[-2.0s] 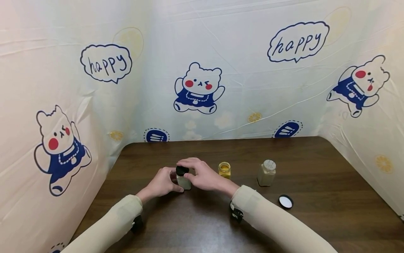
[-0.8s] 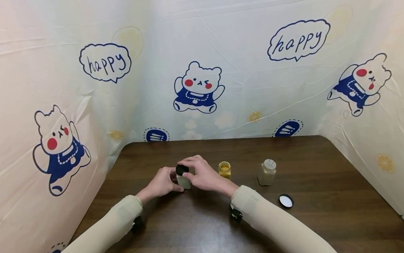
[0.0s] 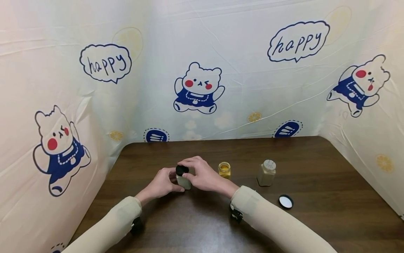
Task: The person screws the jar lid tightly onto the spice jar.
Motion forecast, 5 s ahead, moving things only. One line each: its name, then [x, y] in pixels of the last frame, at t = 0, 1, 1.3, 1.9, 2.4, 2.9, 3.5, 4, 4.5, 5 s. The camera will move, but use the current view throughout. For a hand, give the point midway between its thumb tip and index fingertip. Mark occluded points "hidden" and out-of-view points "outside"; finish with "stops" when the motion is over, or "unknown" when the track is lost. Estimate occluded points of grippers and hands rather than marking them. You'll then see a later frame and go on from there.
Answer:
left hand: [180, 182] [180, 183] [180, 183] [180, 182] [180, 181] [180, 183] [178, 177] [174, 166] [184, 163] [205, 178]
right hand: [174, 170] [174, 170] [174, 169] [174, 170] [179, 174] [187, 177] [196, 178] [204, 179] [209, 181] [214, 186]

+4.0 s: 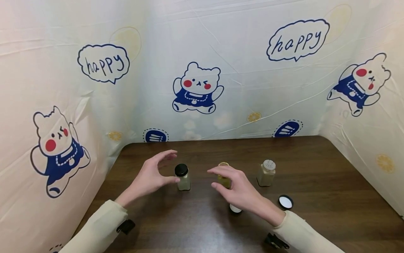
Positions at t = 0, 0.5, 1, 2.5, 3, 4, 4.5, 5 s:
left hand: [173, 167] [183, 164] [204, 179] [212, 183] [211, 179] [216, 178] stops
right hand: [203, 179] [208, 182] [213, 186] [227, 197] [227, 198] [228, 202] stops

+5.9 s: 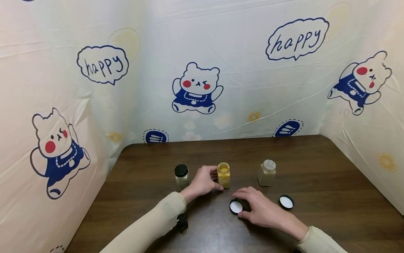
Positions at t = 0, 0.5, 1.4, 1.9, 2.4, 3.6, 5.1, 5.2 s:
black jar lid with white liner: [236, 207] [236, 207] [237, 208] [237, 207] [239, 206] [240, 199] [240, 189] [240, 188]
right hand: [229, 206] [229, 206] [231, 208] [231, 208] [232, 207] [234, 199] [234, 190] [234, 189]

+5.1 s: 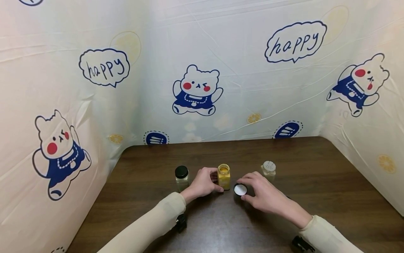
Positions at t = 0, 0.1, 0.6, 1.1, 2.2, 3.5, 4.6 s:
black jar lid with white liner: [241, 190] [240, 189] [240, 186] [238, 181] [236, 174] [235, 172] [230, 167]
right hand: [234, 191] [234, 190] [233, 187] [231, 181] [229, 175] [226, 172] [220, 167]

